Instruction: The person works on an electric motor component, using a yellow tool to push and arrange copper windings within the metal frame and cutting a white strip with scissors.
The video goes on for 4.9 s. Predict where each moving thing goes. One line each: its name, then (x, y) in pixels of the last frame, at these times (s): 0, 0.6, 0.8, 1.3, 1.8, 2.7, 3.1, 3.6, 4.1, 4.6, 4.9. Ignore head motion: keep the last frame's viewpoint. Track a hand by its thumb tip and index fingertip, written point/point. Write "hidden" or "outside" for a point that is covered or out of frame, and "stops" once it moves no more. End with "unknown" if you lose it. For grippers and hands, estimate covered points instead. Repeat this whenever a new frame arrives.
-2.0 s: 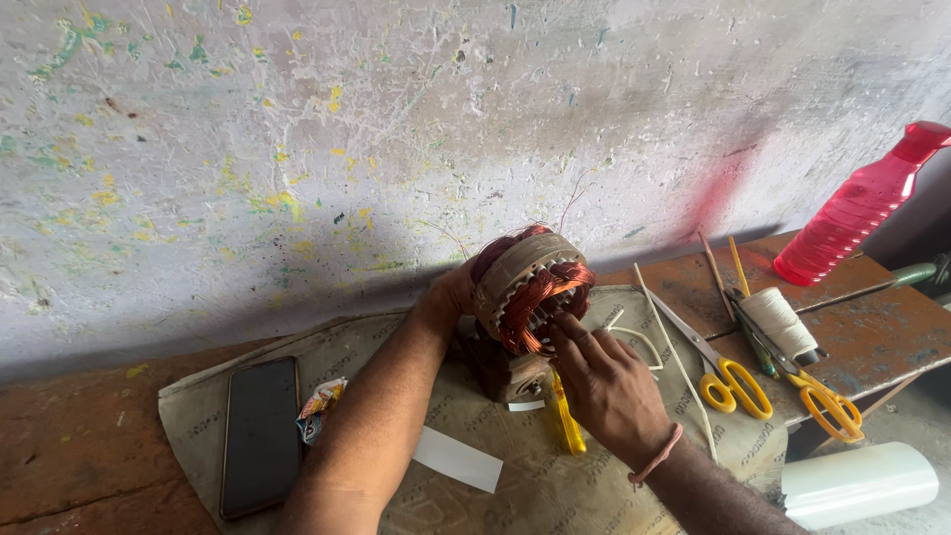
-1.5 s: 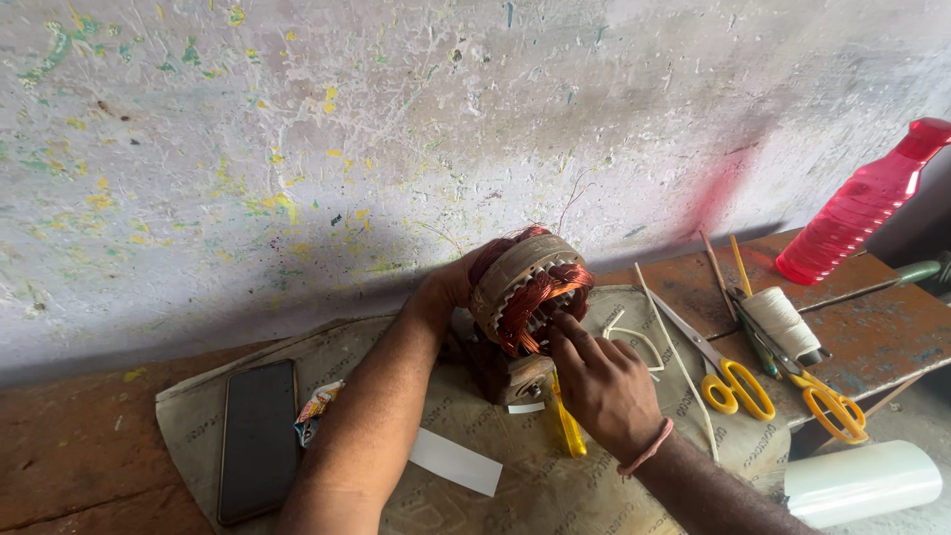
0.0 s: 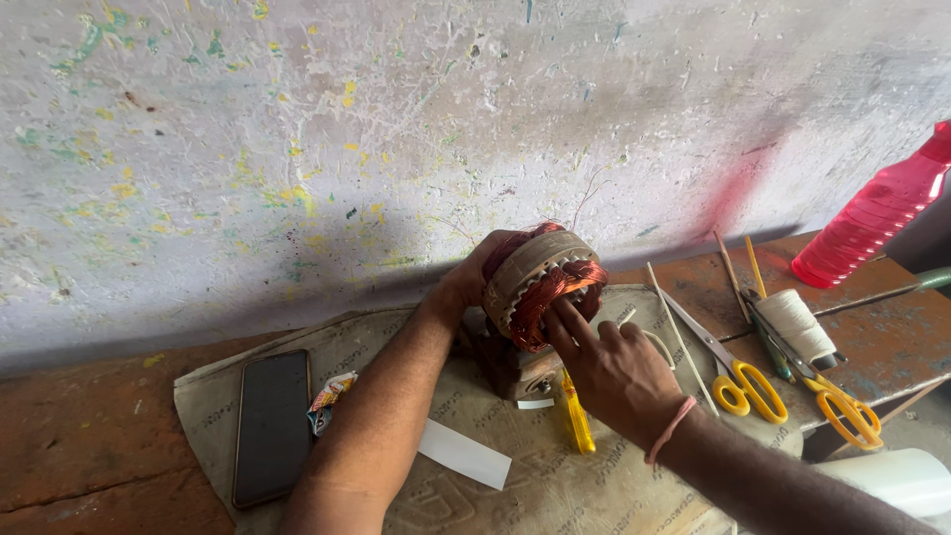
long white insulation strip: (450, 449) (450, 449) (450, 449) (450, 449) (450, 449) (422, 439) (471, 430) (715, 362) (632, 227) (677, 154) (711, 204)
yellow-handled scissors with silver blades: (725, 358) (725, 358) (725, 358) (725, 358) (725, 358) (725, 358) (725, 358) (725, 358) (716, 352) (710, 360) (631, 381)
left hand: (525, 303)/(549, 258) (515, 303)/(540, 238) (521, 308)/(552, 251) (524, 275)/(543, 245) (517, 310)/(543, 249) (281, 152)/(270, 131) (491, 251)/(503, 243) (698, 393)/(774, 311) (534, 202)/(534, 162) (553, 205)/(549, 180) (576, 235)/(572, 212)
right hand: (581, 369)/(548, 312) (569, 405)/(563, 323) (572, 384)/(559, 316) (581, 381)/(559, 330) (581, 346)/(563, 335) (466, 503)/(473, 441) (535, 449)/(520, 426) (766, 363)/(774, 322) (726, 383)/(725, 356) (725, 431)/(714, 363) (663, 480)/(640, 383)

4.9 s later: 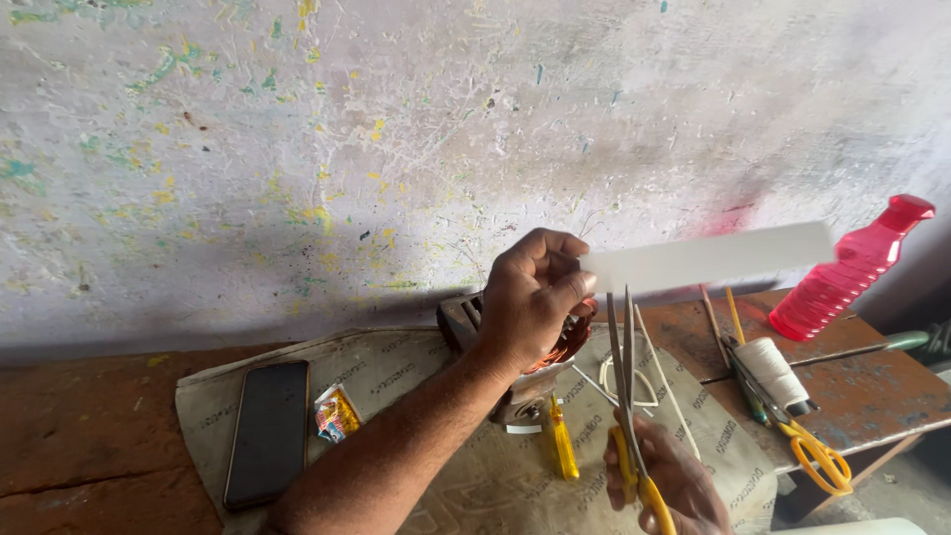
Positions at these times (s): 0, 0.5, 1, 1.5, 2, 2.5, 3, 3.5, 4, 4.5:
long white insulation strip: (704, 259) (743, 268) (734, 264) (723, 290) (610, 202) (702, 306) (582, 395) stops
yellow-handled scissors with silver blades: (626, 416) (624, 410) (627, 410) (624, 421) (684, 401) (668, 418) (674, 416) (646, 425) stops
small white insulation piece: hidden hidden hidden hidden hidden hidden (637, 342) (669, 379) (653, 331) (622, 306)
left hand: (586, 275)/(584, 254) (601, 287)/(600, 268) (605, 287)/(605, 269) (602, 293)/(595, 295) (545, 227)/(540, 225) (654, 346)/(652, 345) (636, 354)/(620, 351) (672, 387)/(673, 319) (651, 348)/(654, 322) (602, 327)/(606, 301)
right hand: (652, 513)/(633, 420) (636, 489)/(629, 409) (643, 485)/(631, 411) (640, 517)/(634, 431) (672, 450)/(675, 411) (662, 453)/(670, 444) (662, 446)/(675, 440) (674, 411)/(686, 362) (667, 335)/(668, 321) (636, 305)/(639, 302)

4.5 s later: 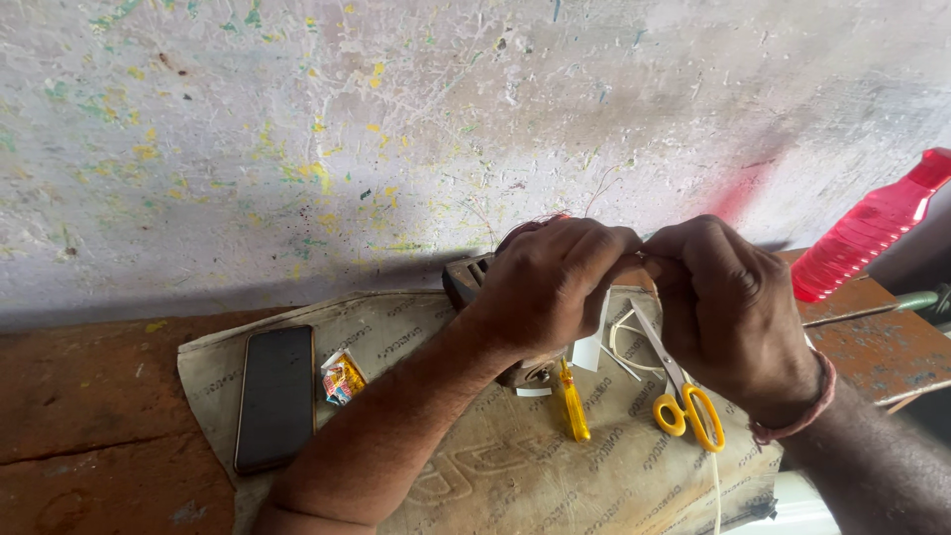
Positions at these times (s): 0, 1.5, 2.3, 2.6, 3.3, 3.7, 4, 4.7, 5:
small white insulation piece: (640, 256) (570, 302) hidden hidden hidden hidden hidden hidden hidden
left hand: (618, 280)/(624, 251) (547, 184)/(526, 208) (573, 205)/(548, 221) (578, 210)/(558, 225) (493, 177)/(485, 194) (456, 162)/(459, 177) (473, 176)/(506, 206) (500, 215)/(531, 230) (506, 197)/(543, 235)
right hand: (657, 254)/(660, 251) (596, 337)/(577, 318) (587, 328)/(560, 299) (574, 319)/(558, 296) (574, 347)/(557, 306) (574, 352)/(572, 308) (578, 354)/(567, 313) (577, 365)/(589, 302) (549, 351)/(562, 277)

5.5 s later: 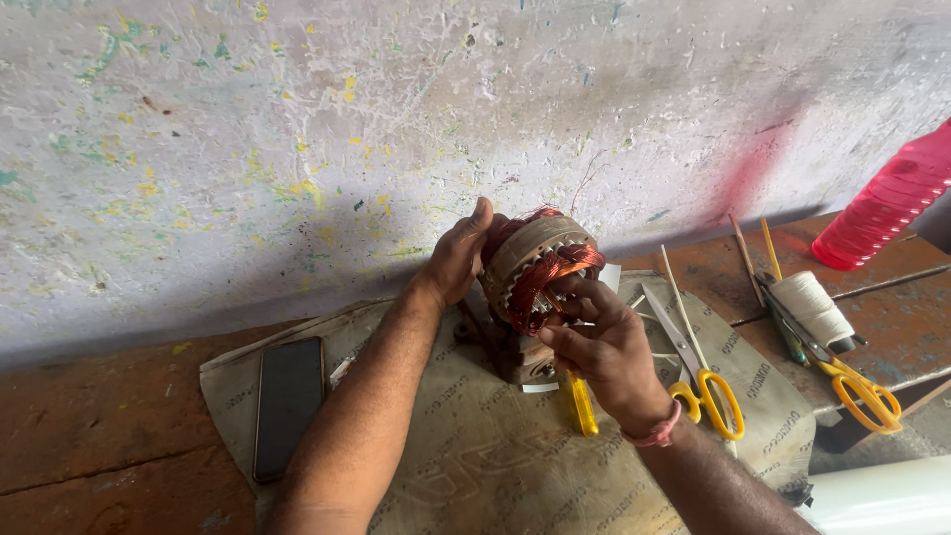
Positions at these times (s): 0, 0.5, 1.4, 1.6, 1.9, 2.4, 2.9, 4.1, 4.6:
left hand: (480, 200)/(530, 230) (478, 219)/(542, 228) (500, 295)/(535, 286) (494, 292)/(535, 272) (496, 294)/(535, 278) (495, 295)/(532, 280) (494, 300)/(527, 277) (504, 303)/(534, 271) (496, 297)/(532, 277)
right hand: (547, 332)/(553, 284) (564, 325)/(541, 295) (559, 342)/(540, 311) (556, 340)/(537, 312) (557, 339)/(539, 320) (556, 335)/(533, 313) (552, 334)/(538, 320) (549, 334)/(536, 312) (549, 329)/(542, 305)

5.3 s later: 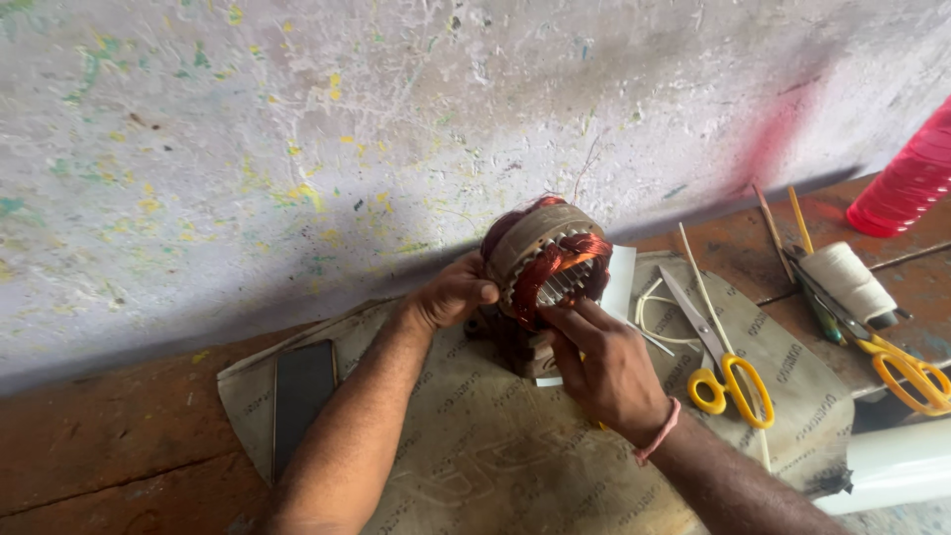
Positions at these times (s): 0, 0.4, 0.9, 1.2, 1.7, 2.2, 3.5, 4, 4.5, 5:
right hand: (557, 336)/(542, 308) (554, 332)/(532, 306) (554, 329)/(541, 306) (549, 327)/(533, 307) (572, 336)/(548, 315) (553, 320)/(544, 311) (581, 332)/(551, 307) (591, 302)/(559, 301) (561, 326)/(547, 310) (568, 325)/(560, 308)

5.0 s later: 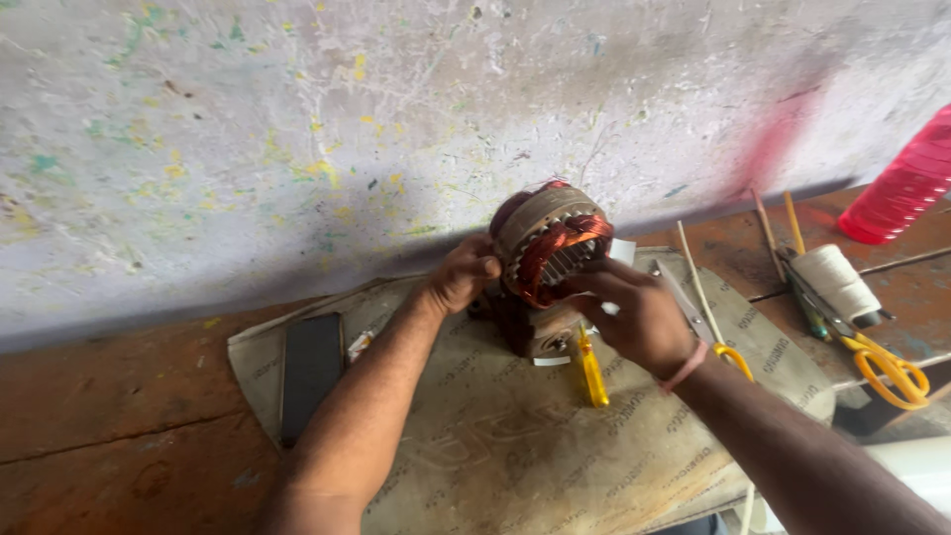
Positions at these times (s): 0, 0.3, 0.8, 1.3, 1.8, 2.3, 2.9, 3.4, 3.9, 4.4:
long white insulation strip: (621, 256) (621, 256) (621, 256) (621, 256) (621, 256) (621, 256) (615, 285) (653, 301) (662, 293) (629, 218)
left hand: (491, 271)/(527, 257) (494, 270)/(532, 251) (496, 269)/(533, 253) (493, 270)/(530, 248) (495, 270)/(529, 246) (485, 258)/(513, 241) (421, 204)/(429, 189) (648, 355)/(657, 303) (600, 299)/(608, 266) (533, 230)/(533, 200)
right hand: (574, 303)/(567, 286) (583, 308)/(589, 281) (575, 305)/(577, 281) (543, 319)/(542, 283) (546, 308)/(543, 284) (602, 314)/(615, 269) (603, 340)/(598, 300) (670, 330)/(659, 311) (708, 362)/(728, 351) (733, 352)/(734, 323)

